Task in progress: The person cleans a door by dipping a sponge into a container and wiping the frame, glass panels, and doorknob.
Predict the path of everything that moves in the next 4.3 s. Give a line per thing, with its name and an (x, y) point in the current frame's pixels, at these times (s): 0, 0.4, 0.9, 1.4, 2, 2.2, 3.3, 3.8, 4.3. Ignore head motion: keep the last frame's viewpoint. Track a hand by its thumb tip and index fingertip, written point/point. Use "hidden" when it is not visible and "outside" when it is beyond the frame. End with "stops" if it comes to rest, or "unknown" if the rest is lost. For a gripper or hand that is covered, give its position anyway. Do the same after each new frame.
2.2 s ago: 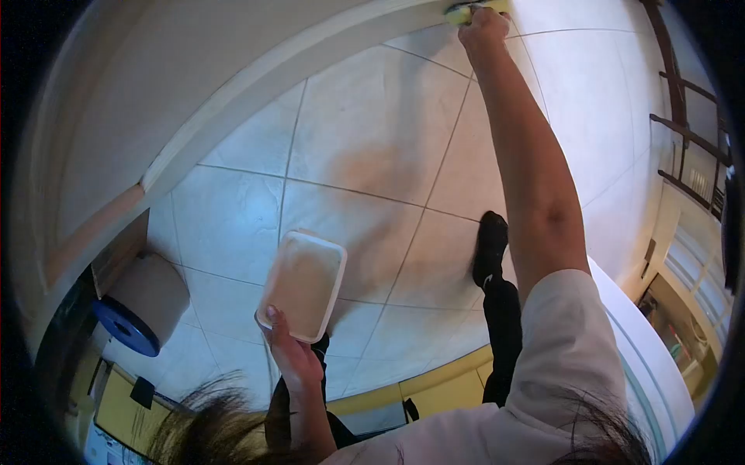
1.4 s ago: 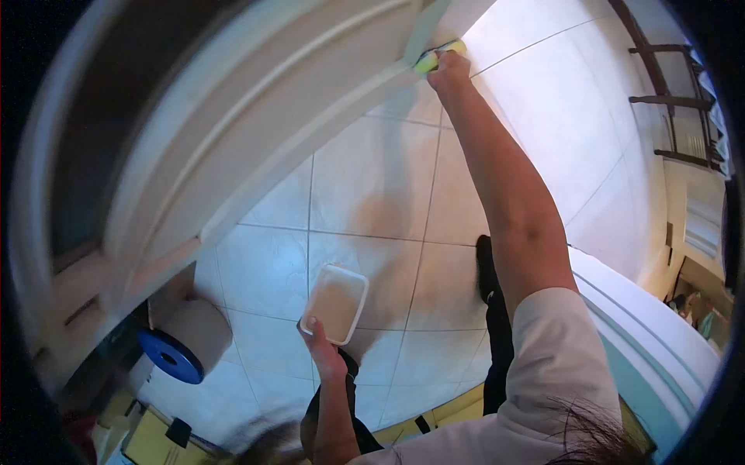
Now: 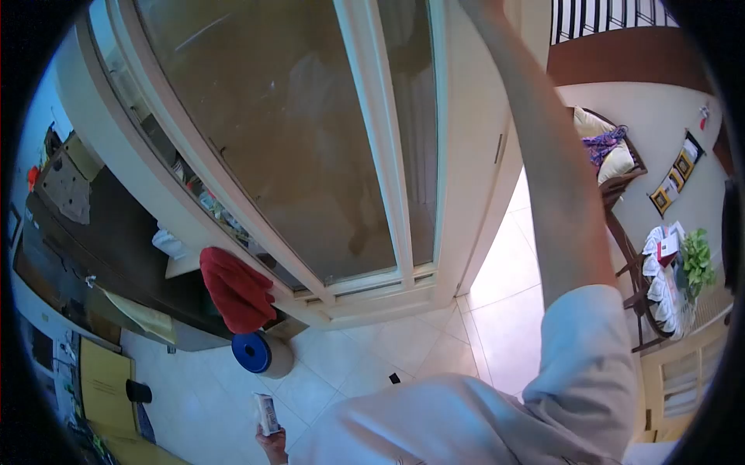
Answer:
yellow and green sponge: hidden (461, 221) (432, 284) (387, 284) (371, 282) (367, 285) (412, 307) (334, 310) (413, 291)
white rectangular plastic container: (267, 414) (254, 424) outside outside outside outside outside outside outside
left hand: (258, 427)/(270, 421) (247, 435)/(251, 428) outside outside outside outside outside outside outside
right hand: outside (461, 232)/(462, 222) (432, 286)/(435, 276) (385, 292)/(388, 281) (368, 292)/(369, 278) (363, 287)/(369, 278) (412, 305)/(413, 298) (340, 300)/(341, 298) (413, 284)/(412, 283)

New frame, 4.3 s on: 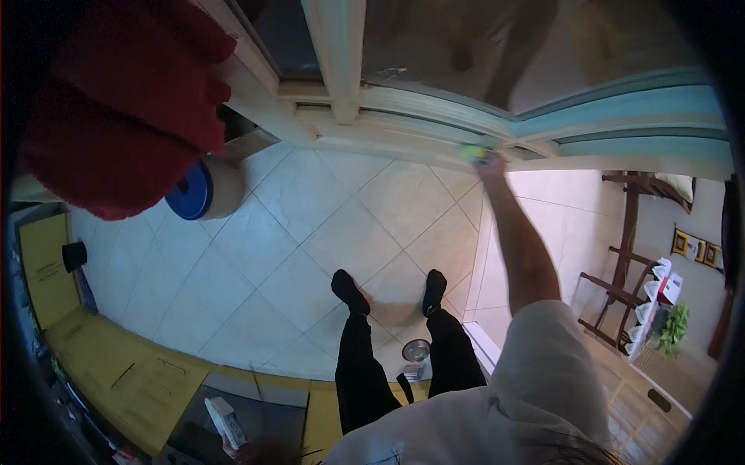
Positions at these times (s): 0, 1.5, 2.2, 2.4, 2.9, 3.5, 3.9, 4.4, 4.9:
yellow and green sponge: (477, 153) hidden (498, 293) outside hidden hidden hidden hidden hidden
white rectangular plastic container: (226, 423) hidden (255, 404) (256, 402) (209, 369) (65, 306) hidden hidden (24, 243)
left hand: (223, 430)/(227, 421) (252, 410)/(254, 391) (258, 416)/(260, 404) (260, 415)/(262, 404) (207, 389)/(209, 374) (62, 338)/(61, 310) unknown
right hand: (484, 144)/(481, 141) (579, 272)/(569, 270) (515, 272)/(499, 274) outside unknown

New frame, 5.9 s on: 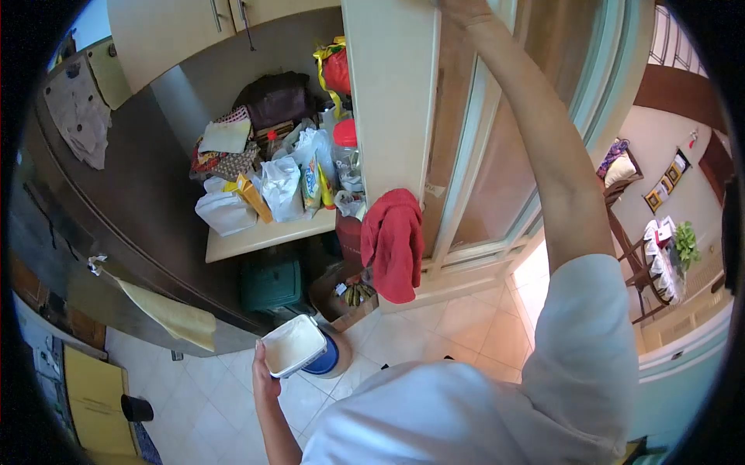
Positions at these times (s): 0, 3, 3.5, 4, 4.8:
yellow and green sponge: hidden hidden (432, 208) (432, 247) (381, 266)
white rectangular plastic container: (292, 346) hidden (284, 379) (287, 377) (270, 393)
red towel: (393, 244) (393, 244) (393, 244) (392, 269) (373, 282)

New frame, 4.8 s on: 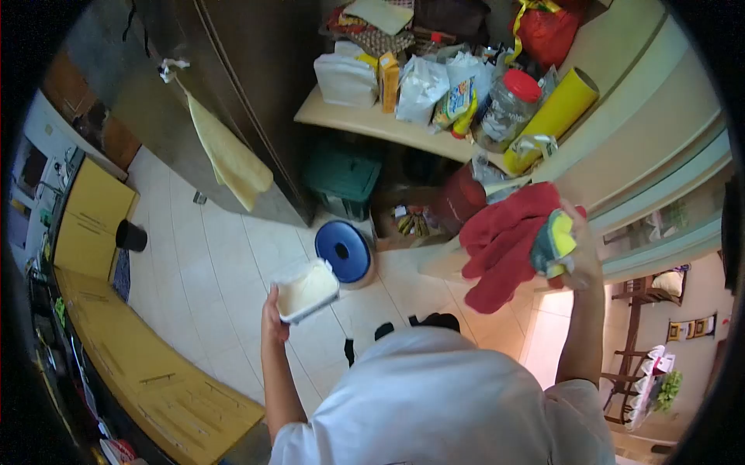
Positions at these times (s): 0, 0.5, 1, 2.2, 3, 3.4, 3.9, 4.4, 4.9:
yellow and green sponge: (554, 244) (347, 145) (355, 174) (431, 228) (508, 239) (514, 224) (520, 182) (554, 148) (547, 154)
white rectangular plastic container: (306, 291) (271, 285) (285, 210) (330, 207) (272, 219) (268, 217) (250, 218) (252, 219) (244, 214)
red towel: (508, 244) (321, 203) (324, 179) stops
left hand: (272, 285)/(290, 285) (241, 282)/(259, 282) (261, 202)/(273, 204) (315, 172)/(329, 189) (251, 196)/(267, 207) (246, 196)/(261, 207) (226, 200)/(244, 209) (226, 200)/(244, 209) (219, 195)/(239, 204)
right hand: (542, 254)/(544, 200) (350, 150)/(349, 136) (371, 171)/(355, 168) (422, 248)/(434, 224) (501, 238)/(512, 243) (512, 226)/(517, 232) (501, 183)/(521, 184) (534, 155)/(556, 150) (529, 163)/(550, 160)

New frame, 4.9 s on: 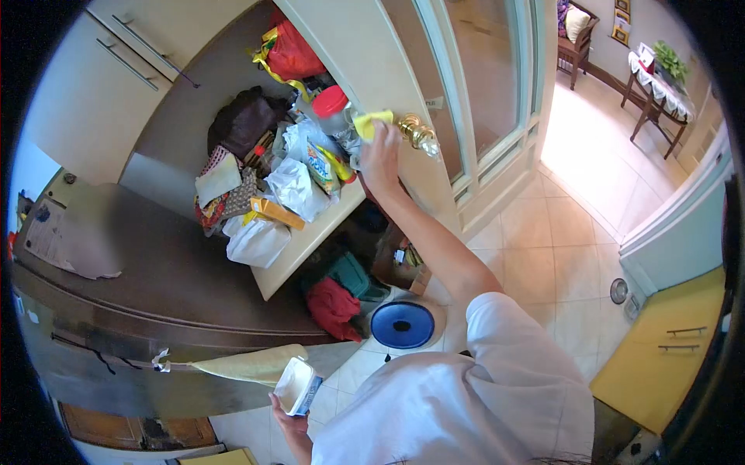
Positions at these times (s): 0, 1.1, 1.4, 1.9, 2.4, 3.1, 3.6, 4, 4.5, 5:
yellow and green sponge: (374, 124) (391, 80) outside (359, 94) hidden hidden (290, 41) (311, 83) (336, 137) (390, 169)
white rectangular plastic container: (297, 387) (289, 381) (291, 380) (308, 377) (323, 361) (300, 321) (314, 289) (307, 312) (298, 340) (302, 357)
left hand: (269, 393)/(287, 385) (264, 385)/(280, 376) (265, 386)/(279, 375) (280, 386)/(296, 375) (296, 367)/(312, 360) (275, 322)/(291, 316) (296, 297)/(310, 290) unknown
right hand: (376, 146)/(379, 125) (382, 76)/(400, 69) outside (370, 95)/(356, 87) outside outside (312, 52)/(297, 42) unknown

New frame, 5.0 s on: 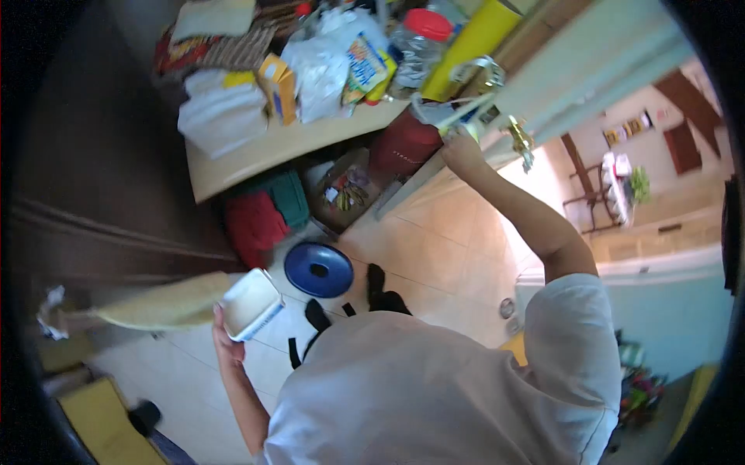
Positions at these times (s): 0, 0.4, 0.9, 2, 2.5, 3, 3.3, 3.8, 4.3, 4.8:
yellow and green sponge: (459, 131) (432, 150) (407, 187) (443, 153) (392, 192) (375, 243) (409, 271) (460, 266) (483, 249) (393, 223)
white rectangular plastic container: (250, 305) (270, 328) (304, 337) (289, 323) (298, 356) (354, 270) (402, 273) (450, 267) (414, 243) (389, 225)
left hand: (214, 306)/(232, 298) (241, 337)/(256, 329) (282, 350)/(292, 342) (257, 334)/(270, 328) (272, 364)/(282, 358) (321, 258)/(322, 255) (394, 246)/(393, 246) (452, 232)/(445, 240) (417, 212)/(408, 215) (394, 216)/(378, 202)
right hand: (450, 156)/(452, 156) (435, 171)/(433, 163) (411, 197)/(413, 196) (450, 164)/(440, 158) (396, 206)/(391, 204) (394, 257)/(383, 241) (421, 279)/(412, 272) (467, 275)/(461, 258) (485, 261)/(480, 239) (380, 235)/(390, 223)

